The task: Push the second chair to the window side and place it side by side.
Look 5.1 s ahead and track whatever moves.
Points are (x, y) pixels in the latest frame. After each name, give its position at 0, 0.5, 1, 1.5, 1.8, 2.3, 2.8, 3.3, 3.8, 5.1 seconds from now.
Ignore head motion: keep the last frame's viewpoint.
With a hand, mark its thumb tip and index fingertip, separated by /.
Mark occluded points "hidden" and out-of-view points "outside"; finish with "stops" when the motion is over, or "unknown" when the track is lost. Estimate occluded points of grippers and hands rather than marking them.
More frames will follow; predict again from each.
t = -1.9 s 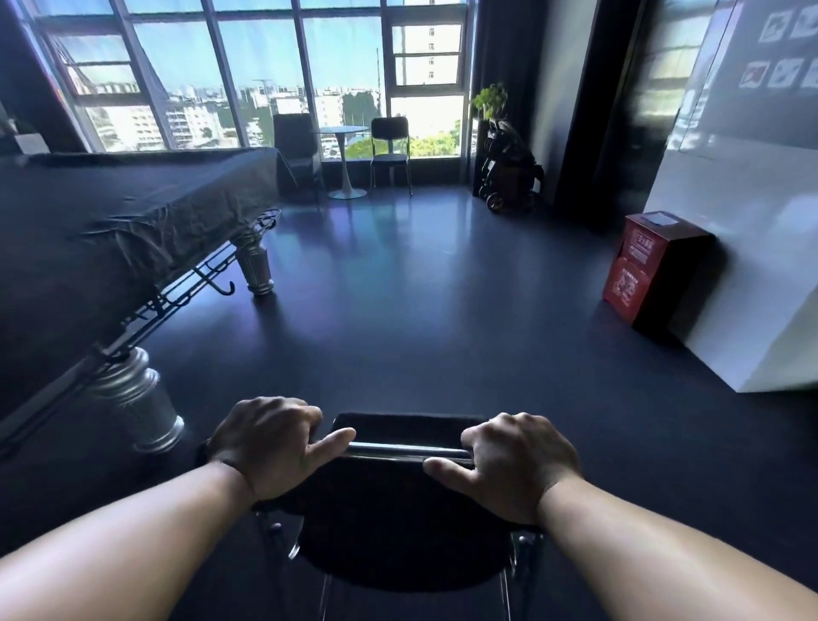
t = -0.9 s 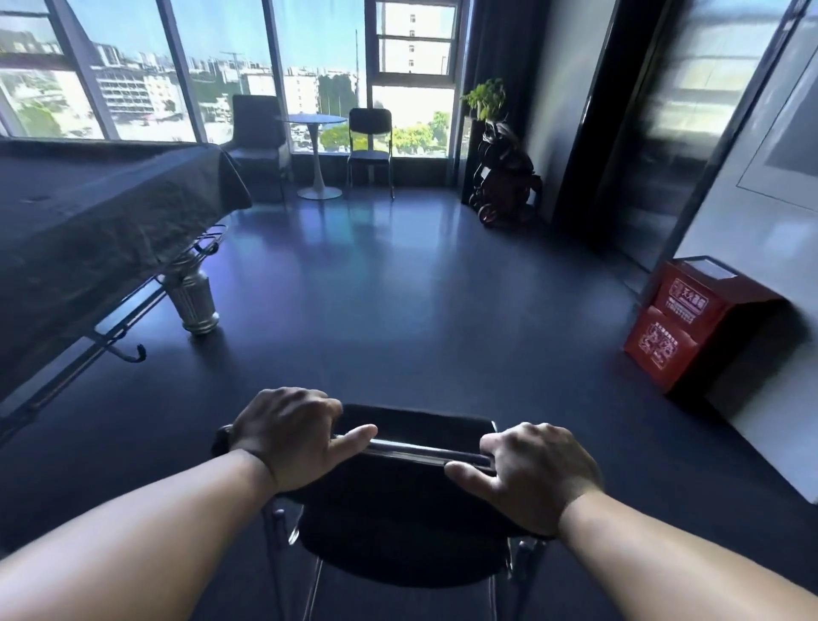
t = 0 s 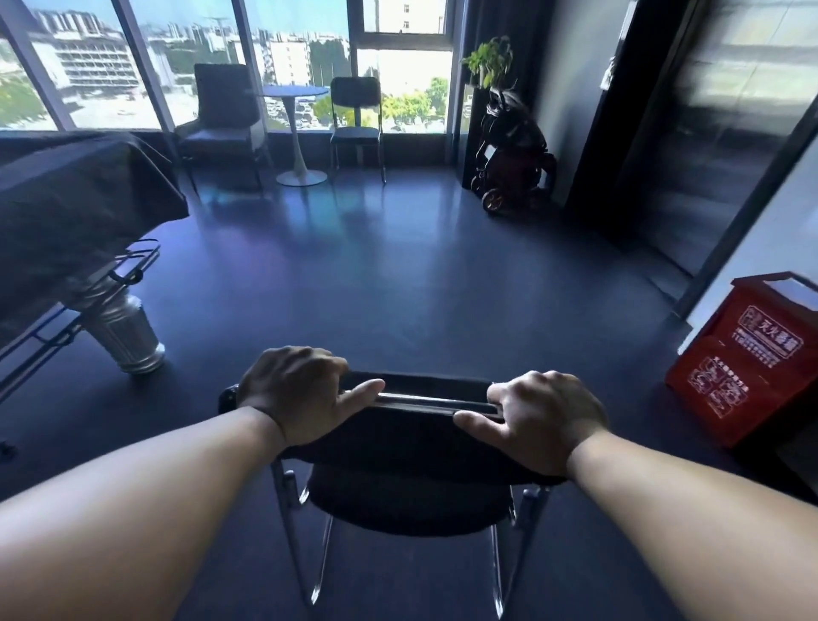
black chair with chrome frame: (406, 467) (412, 329) (413, 241) (418, 202) (424, 177) (418, 156) (414, 141) (424, 127) (426, 118) (423, 100)
left hand: (377, 384)/(322, 384) (403, 269)/(365, 277) (409, 205)/(381, 209) (413, 167)/(391, 175) (416, 150)/(396, 157) (413, 130)/(397, 138) (412, 119)/(398, 126) (420, 108)/(408, 114) (423, 102)/(411, 107) (420, 87)/(412, 93)
right hand: (462, 423)/(506, 415) (460, 286)/(493, 292) (447, 211)/(474, 222) (444, 174)/(465, 184) (442, 156)/(460, 165) (436, 138)/(452, 146) (431, 124)/(445, 132) (437, 111)/(449, 119) (438, 104)/(448, 113) (432, 89)/(441, 97)

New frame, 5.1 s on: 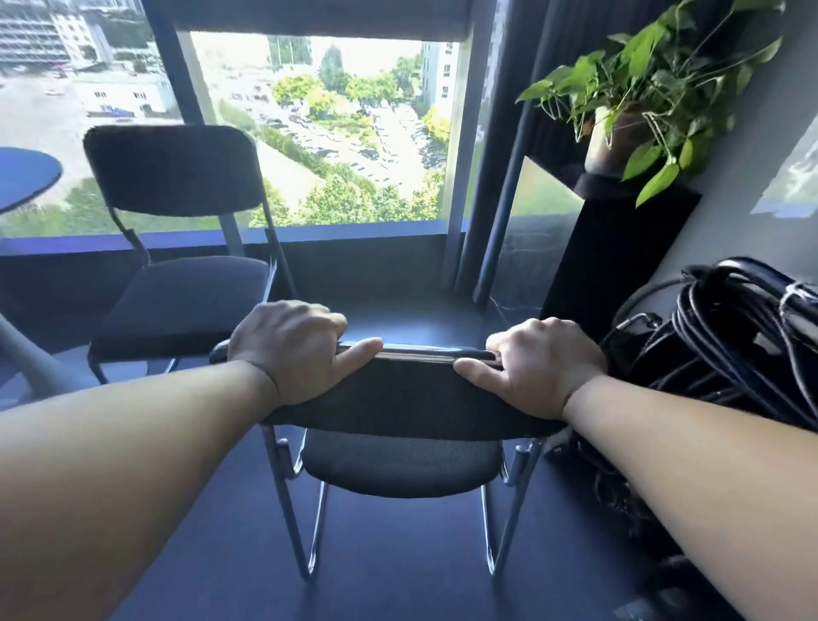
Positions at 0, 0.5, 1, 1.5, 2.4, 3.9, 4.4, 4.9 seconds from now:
black chair with chrome frame: (401, 435) (395, 315) (381, 244) (387, 221) (393, 202) (372, 201) (374, 192) (364, 186)
left hand: (377, 344)/(329, 346) (381, 238)/(339, 254) (375, 185)/(344, 200) (377, 164)/(349, 180) (363, 162)/(347, 182) (341, 154)/(325, 171) (350, 162)/(339, 186) (334, 169)/(330, 173)
right hand: (463, 368)/(508, 365) (439, 256)/(476, 264) (420, 195)/(451, 207) (416, 174)/(444, 186) (411, 176)/(437, 193) (359, 174)/(368, 164) (345, 165)/(316, 137) (336, 159)/(321, 145)

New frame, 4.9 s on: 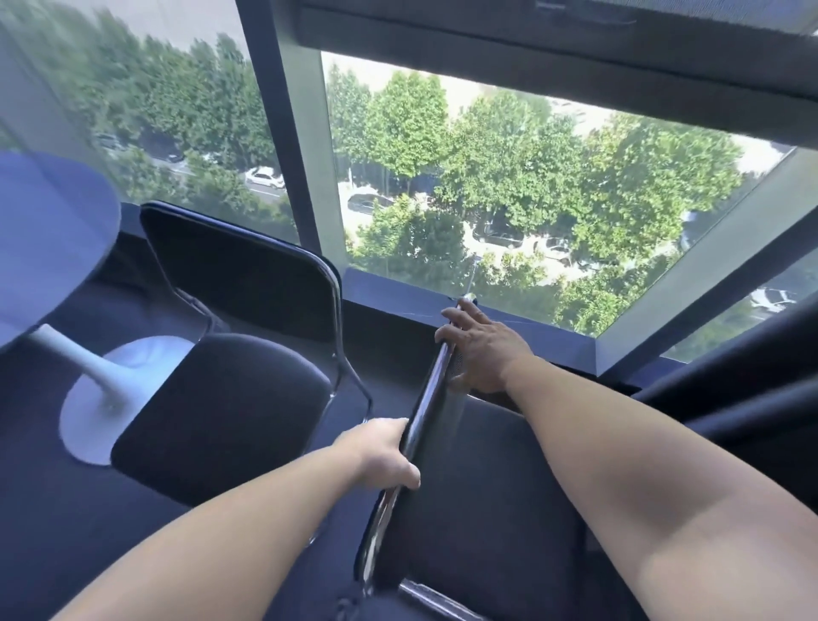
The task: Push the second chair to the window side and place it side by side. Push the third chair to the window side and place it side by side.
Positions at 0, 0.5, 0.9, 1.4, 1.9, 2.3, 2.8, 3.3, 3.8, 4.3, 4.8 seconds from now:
black chair with chrome frame: (467, 487) (462, 438) (484, 421) (504, 414) (513, 405) (508, 403) (501, 401) outside hidden hidden hidden
left hand: (418, 480)/(415, 453) (418, 373)/(406, 361) (459, 326)/(444, 318) (491, 301)/(486, 290) (498, 299)/(488, 286) (497, 300)/(491, 287) (435, 298)/(423, 258) outside unknown
right hand: (446, 386)/(434, 336) (479, 338)/(498, 295) (522, 322)/(556, 292) (564, 321)/(604, 314) (571, 329)/(603, 320) (572, 329)/(606, 323) (499, 322)/(497, 287) outside unknown

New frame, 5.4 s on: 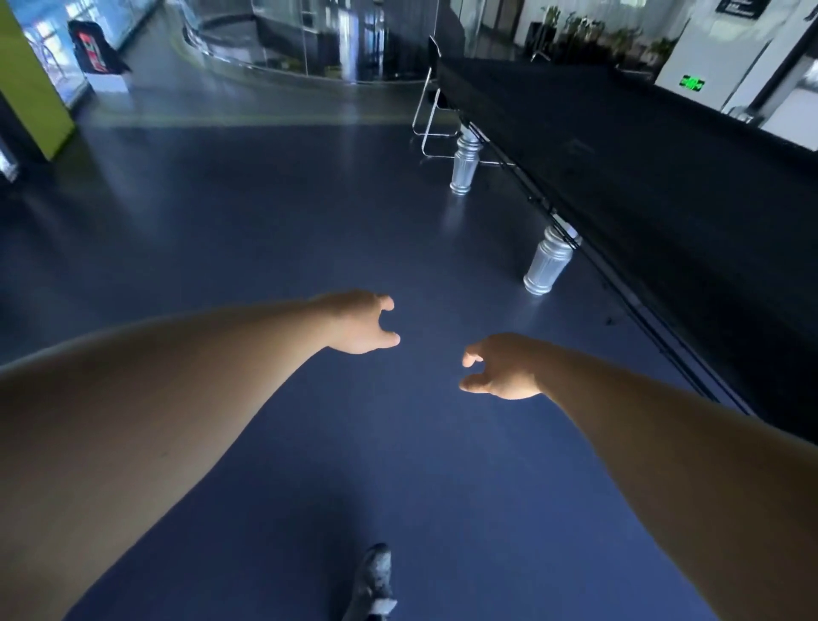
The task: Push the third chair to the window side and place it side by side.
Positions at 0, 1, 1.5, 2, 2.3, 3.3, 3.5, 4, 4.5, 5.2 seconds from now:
left hand: (400, 332)/(391, 300) (321, 78)/(321, 72) (347, 44)/(347, 39) (372, 29)/(373, 27) (392, 24)/(393, 21) (430, 25)/(431, 25) (436, 33)/(437, 33) (434, 39)/(434, 40) (431, 44)/(432, 45) (408, 41)/(408, 46)
right hand: (458, 378)/(461, 357) (344, 91)/(351, 90) (371, 55)/(377, 52) (388, 40)/(393, 39) (407, 33)/(412, 32) (435, 30)/(441, 31) (437, 37)/(444, 40) (436, 48)/(439, 52) (437, 51)/(439, 54) (415, 51)/(414, 53)

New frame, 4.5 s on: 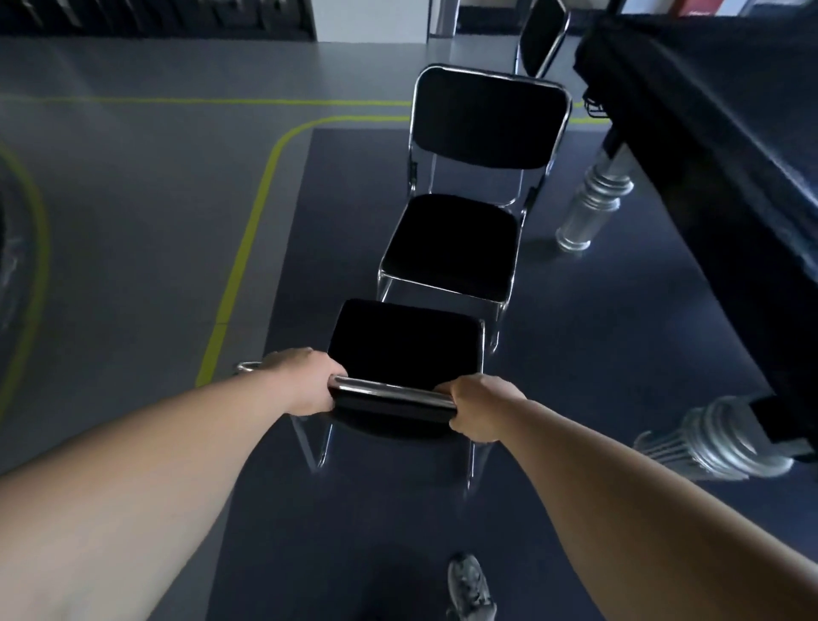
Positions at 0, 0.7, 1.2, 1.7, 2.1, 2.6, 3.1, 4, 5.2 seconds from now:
black chair with chrome frame: (399, 382) (424, 467) (478, 583) outside outside outside outside outside outside
left hand: (325, 402)/(336, 399) (348, 615)/(375, 620) outside outside outside outside outside outside outside
right hand: (462, 414)/(436, 396) outside/(490, 595) outside outside unknown

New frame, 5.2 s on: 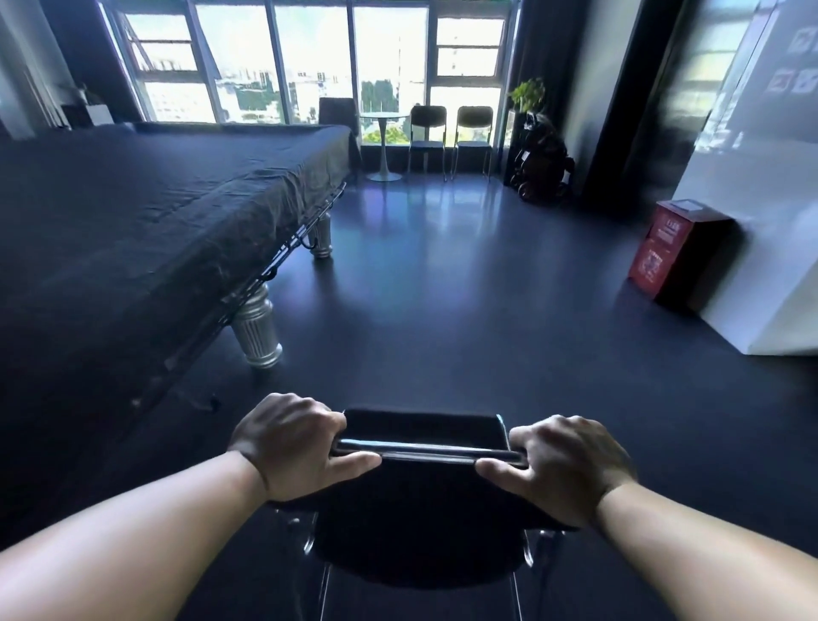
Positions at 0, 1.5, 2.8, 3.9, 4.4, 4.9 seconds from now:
black chair with chrome frame: (419, 510) (439, 246) (438, 184) (426, 156) (420, 149) (415, 143)
left hand: (374, 462)/(318, 440) (424, 218)/(399, 222) (429, 164)/(411, 168) (420, 141)/(406, 146) (412, 136)/(399, 141) (407, 131)/(394, 137)
right hand: (483, 470)/(531, 459) (465, 220)/(487, 228) (454, 165)/(469, 172) (439, 143)/(450, 147) (429, 137)/(438, 141) (420, 133)/(425, 137)

